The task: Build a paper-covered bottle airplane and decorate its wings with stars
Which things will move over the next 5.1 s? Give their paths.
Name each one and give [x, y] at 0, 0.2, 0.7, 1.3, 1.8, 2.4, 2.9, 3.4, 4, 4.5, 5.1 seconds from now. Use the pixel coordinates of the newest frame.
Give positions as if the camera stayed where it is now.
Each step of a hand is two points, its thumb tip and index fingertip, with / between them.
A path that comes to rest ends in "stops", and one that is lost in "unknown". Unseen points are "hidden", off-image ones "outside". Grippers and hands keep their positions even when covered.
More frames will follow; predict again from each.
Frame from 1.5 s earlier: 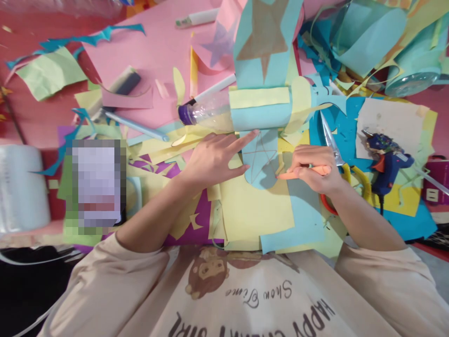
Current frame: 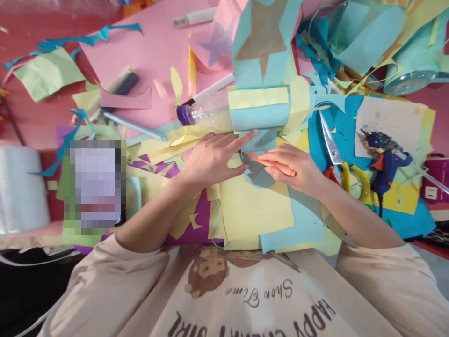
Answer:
orange marker: [271, 164] [270, 164] [272, 166] [283, 170] [296, 173] [303, 171] [295, 146] [288, 149] [288, 152] stops
right hand: [266, 169]/[256, 163] [266, 168]/[256, 163] [268, 167]/[259, 166] [277, 167]/[272, 174] [289, 167]/[289, 179] [297, 165]/[300, 178] [289, 148]/[279, 140] [282, 150]/[270, 142] [280, 153]/[268, 147] stops

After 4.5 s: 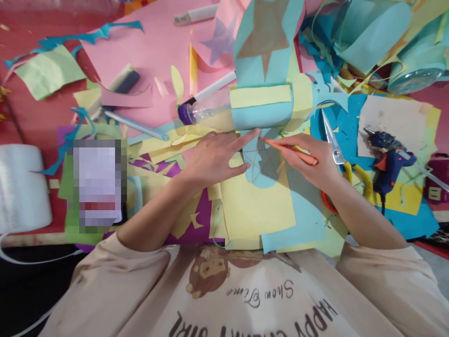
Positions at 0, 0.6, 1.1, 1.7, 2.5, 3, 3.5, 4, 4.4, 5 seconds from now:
right hand: [282, 152]/[270, 145] [282, 153]/[269, 147] [278, 158]/[266, 154] [279, 157]/[268, 154] [282, 155]/[270, 150] [284, 152]/[272, 145] [284, 152]/[273, 147] [282, 155]/[270, 151] stops

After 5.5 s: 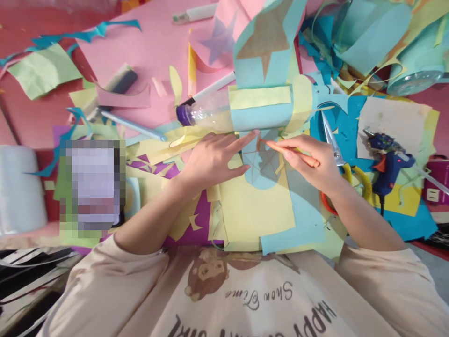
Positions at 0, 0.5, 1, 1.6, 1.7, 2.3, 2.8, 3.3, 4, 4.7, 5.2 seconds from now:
orange marker: [293, 153] [293, 153] [293, 155] [294, 157] [294, 157] [290, 159] [291, 157] [292, 157] [296, 158] [293, 159] [288, 161]
right hand: [284, 156]/[273, 147] [285, 155]/[273, 148] [284, 155]/[274, 151] [285, 156]/[276, 157] [285, 157]/[276, 157] [282, 159]/[273, 157] [282, 159]/[271, 156] [283, 157]/[273, 156] [289, 155]/[277, 156] [282, 159]/[274, 157] [275, 162]/[267, 160]

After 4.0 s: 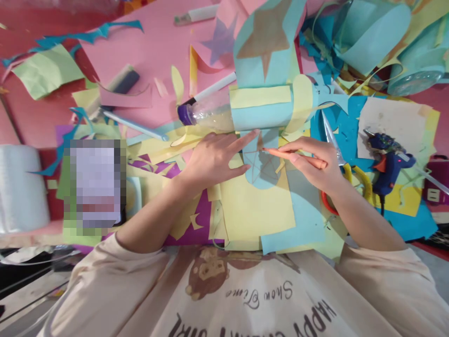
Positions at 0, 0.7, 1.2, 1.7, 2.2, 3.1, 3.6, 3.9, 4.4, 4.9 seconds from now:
orange marker: [296, 157] [293, 159] [288, 161] [285, 166] [287, 164] [285, 168] [287, 165] [285, 169] [287, 165] [291, 163]
right hand: [289, 155]/[277, 155] [282, 159]/[274, 156] [276, 161]/[268, 159] [273, 168]/[264, 168] [275, 167]/[267, 166] [274, 169]/[265, 167] [275, 166]/[266, 165] [275, 169]/[266, 170] [276, 164]/[268, 165] [280, 163]/[270, 163]

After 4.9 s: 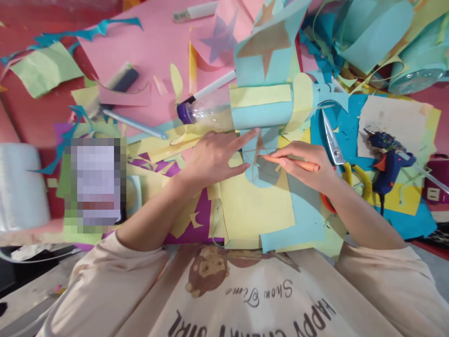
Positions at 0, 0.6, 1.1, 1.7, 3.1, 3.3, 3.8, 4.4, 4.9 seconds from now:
orange marker: [290, 162] [303, 152] [285, 155] [285, 155] [288, 152] [289, 150] [295, 145] [290, 153] [291, 156]
right hand: [279, 162]/[269, 161] [274, 151]/[272, 160] [261, 160]/[267, 165] [263, 160]/[267, 165] [265, 157]/[274, 163] [264, 154]/[272, 160] [269, 144]/[273, 152] [267, 154]/[272, 157] [268, 158]/[271, 160]

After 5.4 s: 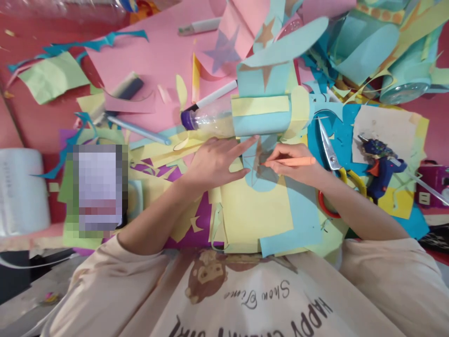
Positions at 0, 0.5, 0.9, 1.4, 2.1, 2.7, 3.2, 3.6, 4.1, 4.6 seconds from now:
orange marker: [290, 162] [291, 158] [292, 158] [294, 156] [295, 154] [301, 152] [302, 168] [296, 170] [288, 181] [289, 174]
right hand: [269, 165]/[272, 167] [270, 161]/[273, 164] [269, 159]/[271, 164] [270, 156]/[272, 161] [274, 155]/[277, 162] [277, 151]/[279, 159] [276, 165]/[280, 168] [276, 168]/[282, 171] [267, 178]/[273, 182] [268, 172]/[270, 171]

